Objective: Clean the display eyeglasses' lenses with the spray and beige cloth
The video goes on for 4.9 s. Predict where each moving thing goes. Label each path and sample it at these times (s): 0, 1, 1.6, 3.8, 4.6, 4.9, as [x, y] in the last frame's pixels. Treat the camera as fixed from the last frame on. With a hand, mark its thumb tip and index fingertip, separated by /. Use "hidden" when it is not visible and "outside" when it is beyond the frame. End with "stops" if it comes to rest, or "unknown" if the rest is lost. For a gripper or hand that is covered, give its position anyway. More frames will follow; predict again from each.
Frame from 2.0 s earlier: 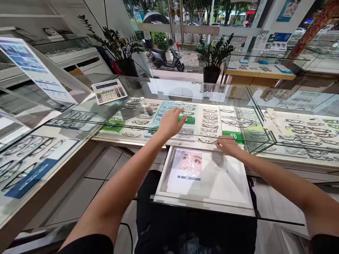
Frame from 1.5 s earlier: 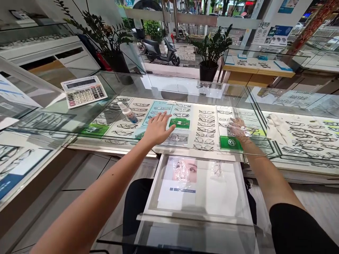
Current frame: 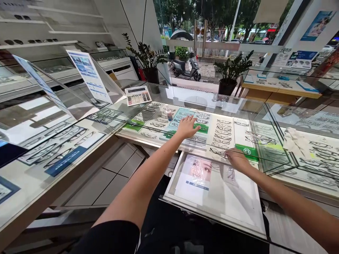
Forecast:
dark thin-rimmed eyeglasses: [219, 151] [247, 121] [250, 126] [256, 129] stops
dark thin-rimmed eyeglasses: [222, 136] [222, 136] [222, 136] [223, 134] [247, 117] [250, 117]
right hand: [228, 155]/[224, 155] [256, 121]/[254, 122] [258, 126]/[255, 128] [219, 145]/[218, 140] [251, 117]/[249, 123] [254, 115]/[253, 121]

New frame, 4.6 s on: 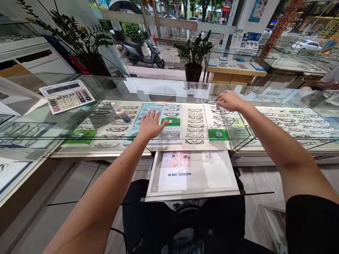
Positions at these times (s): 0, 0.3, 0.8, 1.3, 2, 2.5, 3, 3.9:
dark thin-rimmed eyeglasses: [213, 103] [216, 102] [217, 103] [222, 107] stops
black-framed eyeglasses: [194, 142] [194, 142] [194, 142] [194, 142] [193, 142] [190, 153] [196, 147] [196, 122]
right hand: [216, 102]/[217, 108] [220, 100]/[220, 105] [221, 100]/[220, 106] [198, 147]/[202, 149] [194, 143]/[195, 140] [193, 154]/[195, 152] [205, 149]/[203, 151] [197, 121]/[196, 123]

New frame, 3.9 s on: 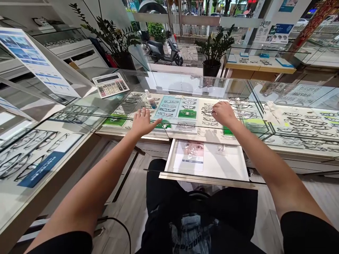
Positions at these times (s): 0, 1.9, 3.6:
thin metal-framed eyeglasses: [210, 123] [204, 131] [210, 102]
left hand: [160, 118]/[148, 109] [171, 117]/[147, 108] [163, 114]/[148, 109]
right hand: [214, 112]/[212, 114] [204, 139]/[204, 136] [208, 98]/[208, 98]

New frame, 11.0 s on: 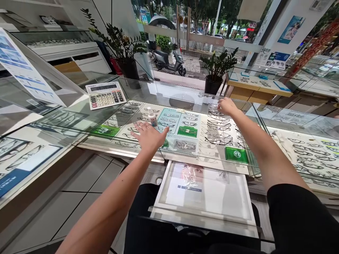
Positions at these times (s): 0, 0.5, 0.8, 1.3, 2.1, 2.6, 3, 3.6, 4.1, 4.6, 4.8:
clear-framed eyeglasses: [184, 145] [184, 145] [184, 145] [184, 145] [184, 145] [174, 183] [182, 136] [184, 130] [185, 146] stops
left hand: [167, 126]/[144, 122] [168, 126]/[145, 122] [168, 126]/[145, 121] [159, 132]/[147, 122] [149, 121]/[130, 116] stops
right hand: [219, 108]/[218, 109] [211, 140]/[219, 146] [203, 207]/[211, 208] [205, 184]/[209, 189] [185, 148]/[186, 146] [179, 181]/[179, 184] [187, 140]/[188, 142] [189, 134]/[190, 135] [178, 168]/[184, 171] unknown

